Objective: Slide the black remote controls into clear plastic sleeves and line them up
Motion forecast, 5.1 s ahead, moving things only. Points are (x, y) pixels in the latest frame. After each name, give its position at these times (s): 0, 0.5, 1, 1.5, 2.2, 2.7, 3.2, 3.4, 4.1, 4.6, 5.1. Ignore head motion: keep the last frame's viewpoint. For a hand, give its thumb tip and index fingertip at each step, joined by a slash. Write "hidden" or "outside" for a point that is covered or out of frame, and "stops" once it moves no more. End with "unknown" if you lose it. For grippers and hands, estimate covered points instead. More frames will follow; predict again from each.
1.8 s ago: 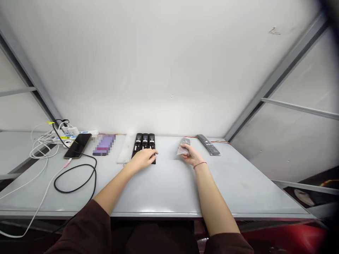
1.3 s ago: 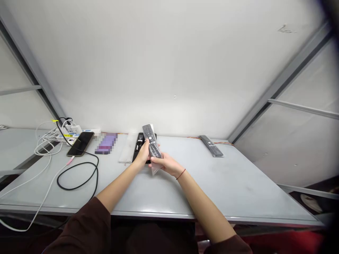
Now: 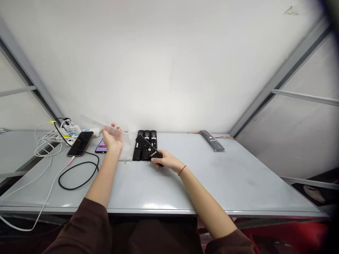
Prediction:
black remote control: (148, 147) (161, 141) (161, 142) (161, 142) (148, 146) (153, 140) (157, 136) (161, 131) (169, 153) (168, 151) (161, 145)
clear plastic sleeve: (106, 129) (125, 145) (128, 145) stops
black battery cover: hidden hidden hidden hidden hidden (156, 150) (160, 148) (164, 143) (178, 148) (176, 152) (176, 150)
left hand: (104, 128)/(111, 123) (125, 137)/(126, 133) (130, 140)/(130, 138) (134, 142)/(135, 139) (144, 133)/(151, 135) (153, 138)/(158, 139) (159, 138)/(159, 135) (162, 132)/(162, 130) (172, 153)/(170, 148) (175, 165)/(172, 161) (167, 158)/(166, 157)
right hand: (152, 161)/(155, 159) (159, 151)/(161, 150) (159, 152)/(161, 151) (159, 152)/(162, 151) (153, 147)/(146, 156) (152, 147)/(154, 148) (158, 143)/(156, 143) (162, 140)/(161, 141) (176, 145)/(178, 146) (176, 146)/(177, 146) (174, 148)/(174, 146)

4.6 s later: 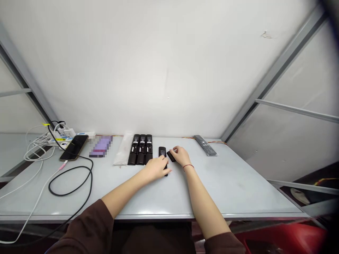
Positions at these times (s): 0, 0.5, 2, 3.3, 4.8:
black remote control: (163, 155) (157, 149) (154, 145) stops
black remote control: (205, 145) (205, 145) (205, 145) (205, 144) (142, 155)
clear plastic sleeve: (206, 147) (206, 147) (206, 147) (205, 144) (136, 140)
black battery cover: (171, 156) (171, 154) (159, 160) stops
left hand: (169, 169)/(167, 165) (162, 162)/(161, 161) (155, 165)/(152, 155) (153, 161)/(160, 155) (131, 133)/(137, 129)
right hand: (171, 150)/(172, 150) (169, 152)/(169, 151) (162, 166)/(158, 158) (206, 150)/(209, 148) (140, 168)/(141, 167)

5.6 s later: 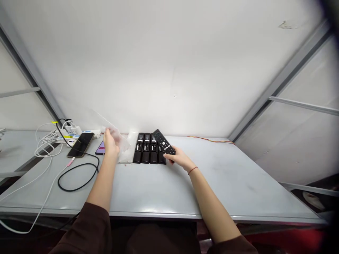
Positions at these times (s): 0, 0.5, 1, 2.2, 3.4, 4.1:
black remote control: (164, 145) (173, 143) (172, 143) (162, 144) (171, 134) (163, 138)
clear plastic sleeve: (110, 130) (126, 147) stops
black battery cover: hidden hidden hidden hidden (174, 146) (181, 147)
left hand: (108, 128)/(112, 128) (127, 140)/(127, 135) (128, 144)/(130, 140) (151, 141)/(151, 137) (174, 137)/(174, 140) (166, 140)/(166, 143)
right hand: (165, 156)/(167, 153) (171, 152)/(175, 151) (170, 152)/(174, 151) (160, 154)/(163, 154) (175, 138)/(172, 144) (180, 145)/(179, 146)

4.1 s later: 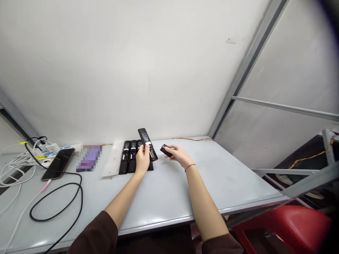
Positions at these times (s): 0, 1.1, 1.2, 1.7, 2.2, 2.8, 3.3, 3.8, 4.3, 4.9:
black remote control: (147, 144) (160, 158) (158, 154) (154, 147) stops
black battery cover: (166, 150) (169, 157) (168, 156) (167, 162) (159, 165) (156, 163) stops
left hand: (149, 146)/(151, 148) (169, 173)/(168, 172) (166, 167)/(166, 165) (158, 157)/(158, 156) (152, 167)/(151, 159) (136, 149)/(138, 142) (121, 148)/(122, 146) (121, 147)/(123, 144) (143, 162)/(144, 167) (147, 182)/(146, 186)
right hand: (164, 149)/(164, 150) (168, 156)/(169, 153) (169, 158)/(168, 153) (169, 168)/(163, 159) (162, 171)/(158, 162) (151, 164)/(150, 158) (101, 198)/(110, 176) (101, 200)/(109, 176) (145, 186)/(147, 187) (151, 183)/(153, 186)

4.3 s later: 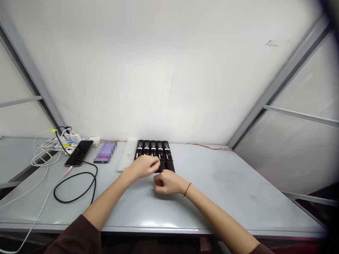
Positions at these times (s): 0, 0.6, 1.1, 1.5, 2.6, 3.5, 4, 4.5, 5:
black remote control: (167, 150) (167, 150) (167, 150) (167, 150) (167, 150) (167, 150) (169, 153) (179, 149) (149, 153)
black battery cover: (170, 166) (170, 166) (170, 166) (170, 166) (170, 166) (170, 167) (172, 174) (173, 177) (172, 170)
left hand: (157, 164)/(157, 168) (158, 184)/(156, 188) (158, 183)/(156, 187) (158, 183)/(156, 187) (159, 182)/(157, 186) (166, 168)/(163, 171) (179, 157)/(171, 155) (180, 155)/(177, 149) (147, 145)/(156, 150)
right hand: (156, 188)/(159, 189) (163, 186)/(165, 190) (163, 185)/(164, 189) (163, 186)/(164, 188) (166, 183)/(165, 184) (173, 175)/(170, 162) (174, 183)/(172, 167) (181, 183)/(178, 178) (171, 177)/(167, 166)

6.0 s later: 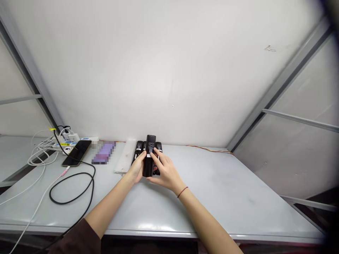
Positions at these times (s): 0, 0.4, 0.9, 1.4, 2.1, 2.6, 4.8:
black remote control: (149, 155) (148, 154) (146, 157) (158, 154) (152, 153) (158, 161) (148, 169)
clear plastic sleeve: (125, 157) (125, 157) (125, 157) (125, 157) (125, 157) (128, 155) (136, 148)
left hand: (147, 150)/(154, 151) (146, 150)/(151, 149) (139, 148)/(136, 146) (152, 157)/(148, 147) (147, 154)/(150, 149) (133, 152)/(130, 151) (133, 147)/(143, 145)
right hand: (149, 176)/(150, 153) (151, 175)/(150, 153) (155, 163)/(154, 153) (172, 150)/(166, 151) (162, 156)/(163, 156) (152, 168)/(154, 164) (148, 165)/(149, 167)

